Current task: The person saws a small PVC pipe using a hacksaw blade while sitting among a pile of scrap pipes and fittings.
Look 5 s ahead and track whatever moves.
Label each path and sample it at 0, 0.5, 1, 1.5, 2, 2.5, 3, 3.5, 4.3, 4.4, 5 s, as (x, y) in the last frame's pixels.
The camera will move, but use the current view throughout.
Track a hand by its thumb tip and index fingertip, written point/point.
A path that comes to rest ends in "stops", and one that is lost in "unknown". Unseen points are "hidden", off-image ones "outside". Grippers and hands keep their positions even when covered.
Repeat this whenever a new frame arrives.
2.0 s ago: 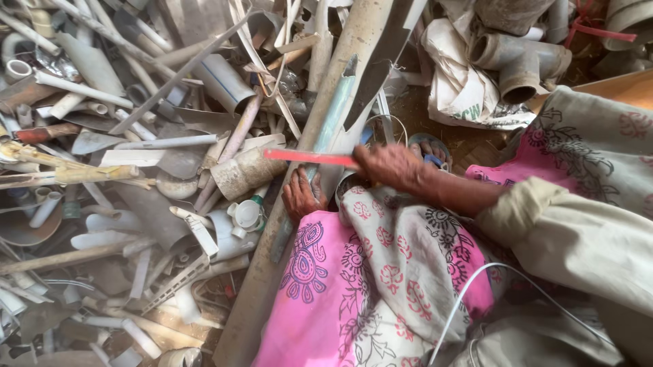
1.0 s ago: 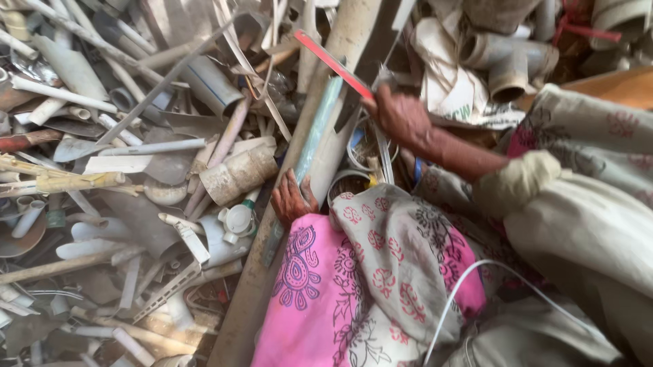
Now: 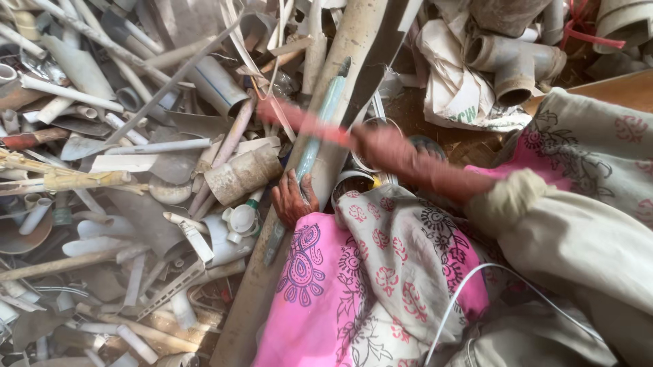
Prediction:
red hacksaw blade with handle: (318, 128) (319, 152) (324, 142) (343, 74) (336, 127) (282, 122) (302, 83) (290, 117) (271, 170) (274, 169) (293, 167)
light blue-green PVC pipe: (307, 165) (307, 163) (303, 163) (303, 168) (305, 169) (234, 203) (178, 88) (201, 181) (106, 300) (107, 305) (133, 278)
left hand: (308, 174)/(293, 169) (304, 173)/(290, 168) (305, 173)/(290, 168) (305, 174)/(290, 170) (314, 175)/(293, 166) (277, 187)/(277, 159) (302, 135)/(278, 121) (243, 129)/(263, 142) (100, 255)/(161, 239) (103, 259)/(164, 241) (149, 219)/(188, 221)
right hand: (346, 142)/(359, 135) (348, 151)/(361, 140) (348, 155)/(355, 137) (362, 102)/(379, 105) (357, 164)/(375, 148) (318, 171)/(316, 139) (319, 151)/(327, 130) (381, 163)/(374, 170) (316, 206)/(317, 212) (328, 174)/(332, 183) (323, 191)/(328, 205)

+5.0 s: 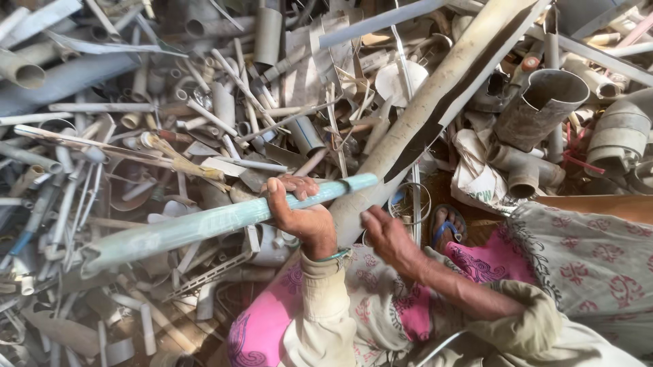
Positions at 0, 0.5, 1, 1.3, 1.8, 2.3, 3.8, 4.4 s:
red hacksaw blade with handle: (350, 189) (373, 188) (349, 176) (401, 151) (371, 142) (337, 151) (358, 195) (359, 175)
light blue-green PVC pipe: (245, 214) (235, 224) (228, 231) (239, 216) (305, 183) (302, 188) (315, 193) (308, 168)
left hand: (269, 181)/(286, 192) (263, 188)/(282, 198) (232, 203)/(259, 206) (277, 184)/(287, 191) (232, 169)/(247, 171) (245, 176)/(263, 170) (216, 178)/(243, 189) (221, 117)/(250, 126)
right hand: (368, 210)/(366, 226) (371, 198)/(370, 212) (372, 210)/(368, 223) (373, 203)/(387, 191) (381, 190)/(389, 172) (354, 193)/(356, 177) (361, 218)/(358, 232) (367, 192)/(357, 223)

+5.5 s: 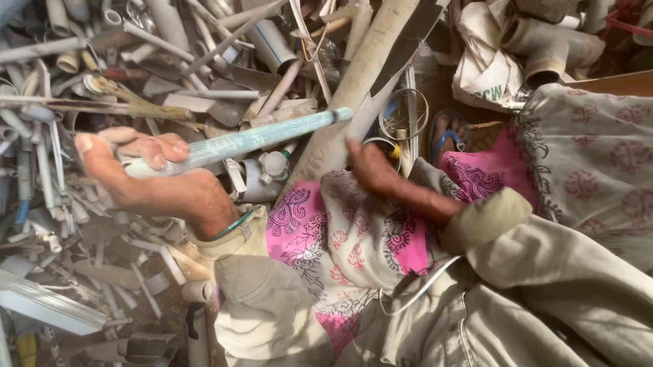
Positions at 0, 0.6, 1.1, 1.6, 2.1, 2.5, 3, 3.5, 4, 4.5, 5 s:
red hacksaw blade with handle: (338, 124) (292, 112) (254, 117) (217, 122) (273, 121) (319, 121) (239, 154) (325, 119) (296, 116) (276, 121) (247, 119)
light blue-green PVC pipe: (235, 143) (244, 138) (244, 144) (243, 149) (237, 149) (237, 149) (237, 149) (234, 153) (246, 152) stops
left hand: (70, 147)/(121, 145) (88, 161)/(150, 161) (84, 162)/(130, 145) (76, 172)/(145, 160) (62, 168)/(134, 162) (60, 171)/(137, 166) (73, 167)/(151, 160) (96, 155)/(133, 146) (119, 163)/(110, 141) (106, 166)/(120, 140) (130, 148)/(152, 141)
right hand: (342, 130)/(332, 164) (311, 125)/(309, 137) (337, 146)/(337, 145) (282, 167)/(288, 175) (320, 147)/(315, 147) (320, 152)/(321, 164) (288, 189)/(278, 178) (354, 138)/(343, 170) (315, 149)/(329, 197) (307, 155)/(319, 199) (301, 161)/(311, 204)

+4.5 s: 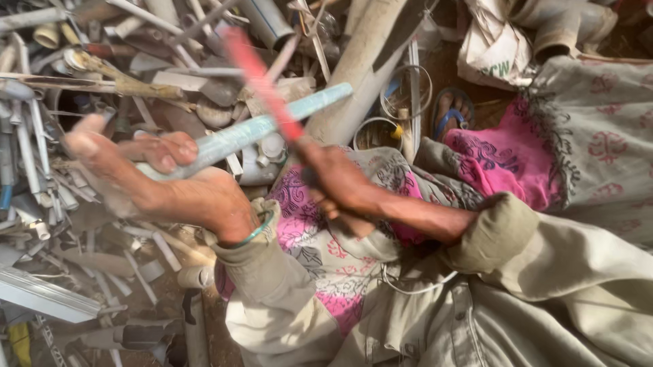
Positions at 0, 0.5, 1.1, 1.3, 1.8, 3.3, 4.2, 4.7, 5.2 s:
red hacksaw blade with handle: (273, 102) (242, 100) (272, 97) (296, 92) (284, 106) (259, 103) (247, 152) (290, 90) (306, 97)
light blue-green PVC pipe: (243, 134) (241, 131) (235, 136) (247, 141) (261, 140) (257, 139) (260, 132) (254, 121) (258, 130)
left hand: (90, 148)/(105, 119) (115, 127)/(140, 120) (147, 134)/(153, 114) (161, 149)/(167, 126) (186, 163)/(199, 146) (125, 159)/(206, 160) (94, 155)/(134, 141) (172, 150)/(145, 106) (184, 133)/(181, 103)
right hand: (306, 139)/(319, 185) (300, 145)/(310, 189) (315, 140)/(330, 186) (320, 127)/(325, 175) (326, 140)/(332, 185) (301, 149)/(307, 208) (284, 201)/(295, 184) (320, 150)/(329, 131) (324, 144)/(325, 151)

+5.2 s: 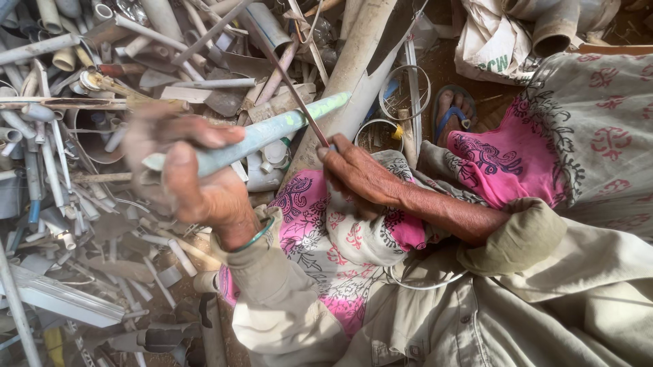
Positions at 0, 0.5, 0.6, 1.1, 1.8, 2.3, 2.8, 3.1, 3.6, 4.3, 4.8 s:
red hacksaw blade with handle: (301, 102) (302, 118) (265, 128) (266, 143) (259, 145) (299, 99) (290, 98) (297, 99) (278, 136) (293, 128) (308, 115)
light blue-green PVC pipe: (250, 139) (255, 126) (249, 126) (241, 141) (237, 144) (225, 152) (217, 143) (216, 147) (222, 154) stops
left hand: (176, 145)/(173, 117) (179, 119)/(198, 124) (170, 116)/(191, 125) (135, 152)/(163, 152) (146, 155)/(169, 157) (147, 163)/(170, 167) (132, 138)/(163, 146) (112, 146)/(144, 146) (127, 160)/(149, 150) (118, 151)/(153, 156) (130, 154)/(159, 159)
right hand: (321, 147)/(323, 154) (326, 153)/(327, 169) (311, 164)/(309, 172) (311, 170)/(315, 177) (311, 174)/(316, 177) (327, 143)/(330, 157) (319, 145)/(325, 167) (323, 140)/(326, 160) (313, 160)/(320, 175) (324, 161)/(334, 178) (319, 152)/(323, 160)

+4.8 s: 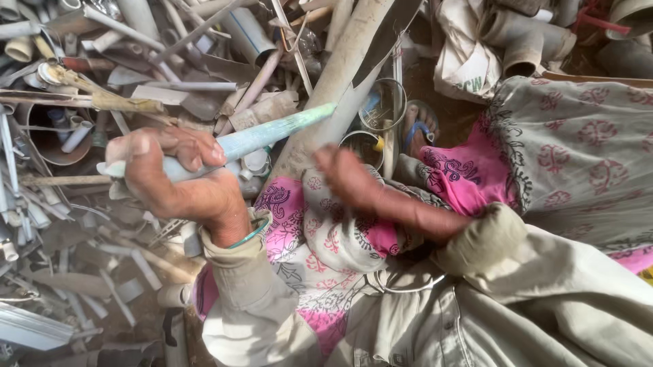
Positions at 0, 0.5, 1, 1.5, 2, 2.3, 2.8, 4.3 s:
red hacksaw blade with handle: (305, 125) (319, 115) (309, 132) (248, 132) (321, 127) (299, 133) (312, 129) (316, 117)
light blue-green PVC pipe: (230, 147) (226, 148) (233, 147) (235, 144) (249, 150) (250, 148) (236, 150) (231, 151)
left hand: (137, 143)/(164, 151) (119, 147)/(147, 150) (138, 159)/(150, 163) (142, 159)/(169, 169) (177, 172)/(197, 174) (172, 167)/(196, 176) (140, 140)/(167, 149) (89, 159)/(141, 155)
right hand: (315, 161)/(317, 170) (332, 143)/(336, 166) (327, 169)/(324, 155) (307, 186)/(314, 190) (332, 155)/(331, 155) (319, 159)/(328, 166) (328, 173)/(324, 155) (340, 163)/(326, 140)

